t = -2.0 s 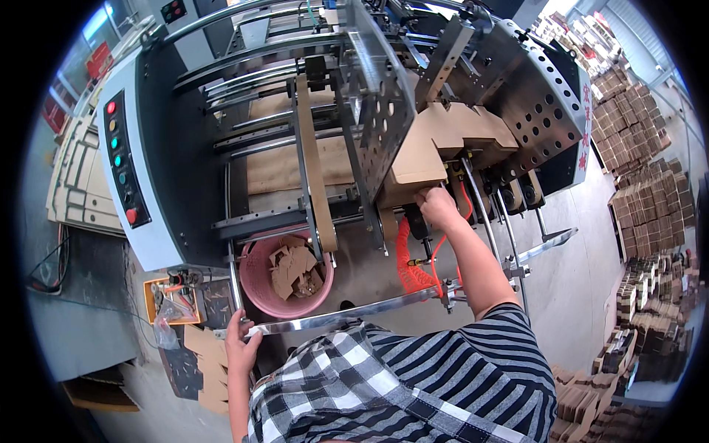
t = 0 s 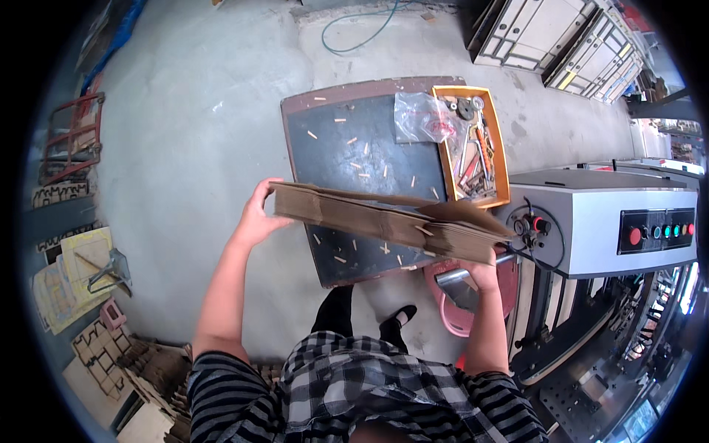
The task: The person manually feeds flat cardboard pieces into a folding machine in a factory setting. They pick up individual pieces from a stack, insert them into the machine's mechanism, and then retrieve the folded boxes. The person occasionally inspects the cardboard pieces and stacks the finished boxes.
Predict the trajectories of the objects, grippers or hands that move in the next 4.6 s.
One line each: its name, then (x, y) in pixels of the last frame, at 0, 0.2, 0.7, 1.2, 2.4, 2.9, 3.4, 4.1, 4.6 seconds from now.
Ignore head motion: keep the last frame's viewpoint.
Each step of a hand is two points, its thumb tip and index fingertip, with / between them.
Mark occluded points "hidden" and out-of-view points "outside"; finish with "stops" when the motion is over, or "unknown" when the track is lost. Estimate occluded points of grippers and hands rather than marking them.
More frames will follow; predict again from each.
stack of die-cut cardboard blanks: (382, 221) (377, 224) (376, 228) (375, 228) (615, 406) outside (564, 413) (560, 404) (560, 404)
left hand: (291, 219)/(281, 177) (297, 223)/(293, 181) (364, 231)/(369, 195) (365, 224)/(368, 210) (503, 380)/(534, 371) (495, 410)/(519, 405) (487, 397)/(508, 393) (485, 398)/(502, 387) (489, 402)/(504, 393)
right hand: (454, 260)/(465, 235) (449, 257)/(464, 225) (443, 253)/(456, 224) (377, 231)/(382, 210) (584, 426)/(598, 411) outside (561, 419)/(558, 415) (545, 441)/(538, 431) (546, 440)/(538, 430)

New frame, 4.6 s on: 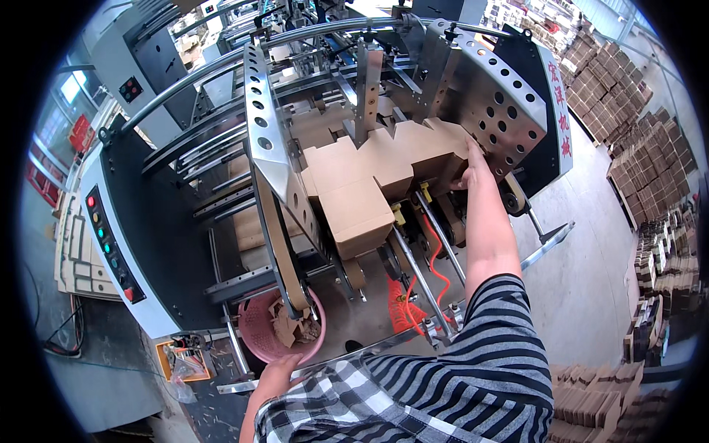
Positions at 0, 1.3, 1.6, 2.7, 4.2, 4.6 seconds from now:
left hand: (303, 379)/(298, 355) (301, 382)/(298, 360) (303, 383)/(299, 364) (310, 378)/(312, 359) outside unknown
right hand: (474, 131)/(465, 150) (364, 239)/(371, 241) (401, 212)/(403, 212) (454, 197)/(452, 194) outside outside

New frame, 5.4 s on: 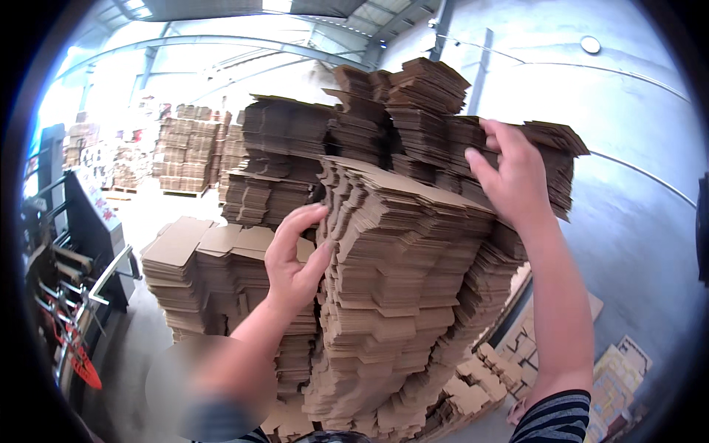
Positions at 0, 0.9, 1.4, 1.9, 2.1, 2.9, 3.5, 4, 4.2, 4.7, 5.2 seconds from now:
stack of die-cut cardboard blanks: (404, 86) (388, 87) (391, 87) (389, 87) (393, 88) (387, 84) (387, 65) (385, 70) (385, 61) (396, 16) outside
single flat cardboard blank: hidden hidden hidden (543, 137) (543, 137) (543, 137) (543, 106) (555, 123) (565, 117) (635, 169) (689, 219)
left hand: (325, 244)/(320, 211) (369, 138)/(369, 131) (376, 172)/(375, 170) (374, 170)/(373, 171) (373, 171)/(372, 170) (371, 171)/(372, 170) (372, 171)/(371, 169) (417, 113)/(423, 106) (420, 94)/(420, 89) (434, 59)/(429, 41) (88, 46)/(234, 13)
right hand: (476, 154)/(488, 124) (425, 100)/(422, 57) (429, 96)/(418, 57) (439, 107)/(421, 55) (450, 112)/(431, 59) (435, 99)/(428, 52) (437, 72)/(421, 19) (433, 83)/(422, 29) (435, 70)/(421, 13) (459, 34)/outside unknown

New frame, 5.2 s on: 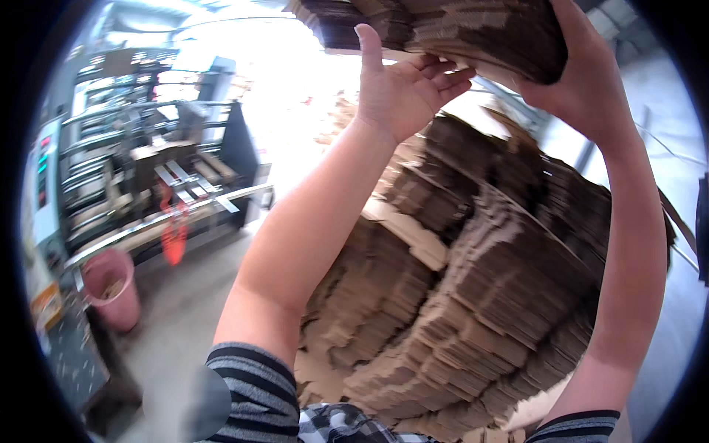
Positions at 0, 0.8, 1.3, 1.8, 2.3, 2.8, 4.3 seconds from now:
stack of die-cut cardboard blanks: (449, 28) hidden hidden (61, 355) (73, 376) (72, 377) (54, 333)
single flat cardboard blank: (671, 216) (81, 249) (99, 283) (122, 327) (118, 358) (118, 331) hidden
right hand: (527, 71)/outside (57, 281)/(45, 279) (64, 335)/(55, 336) (88, 371)/(79, 372) (102, 363)/(94, 347) (118, 320)/(120, 317) (79, 351)/(89, 338)

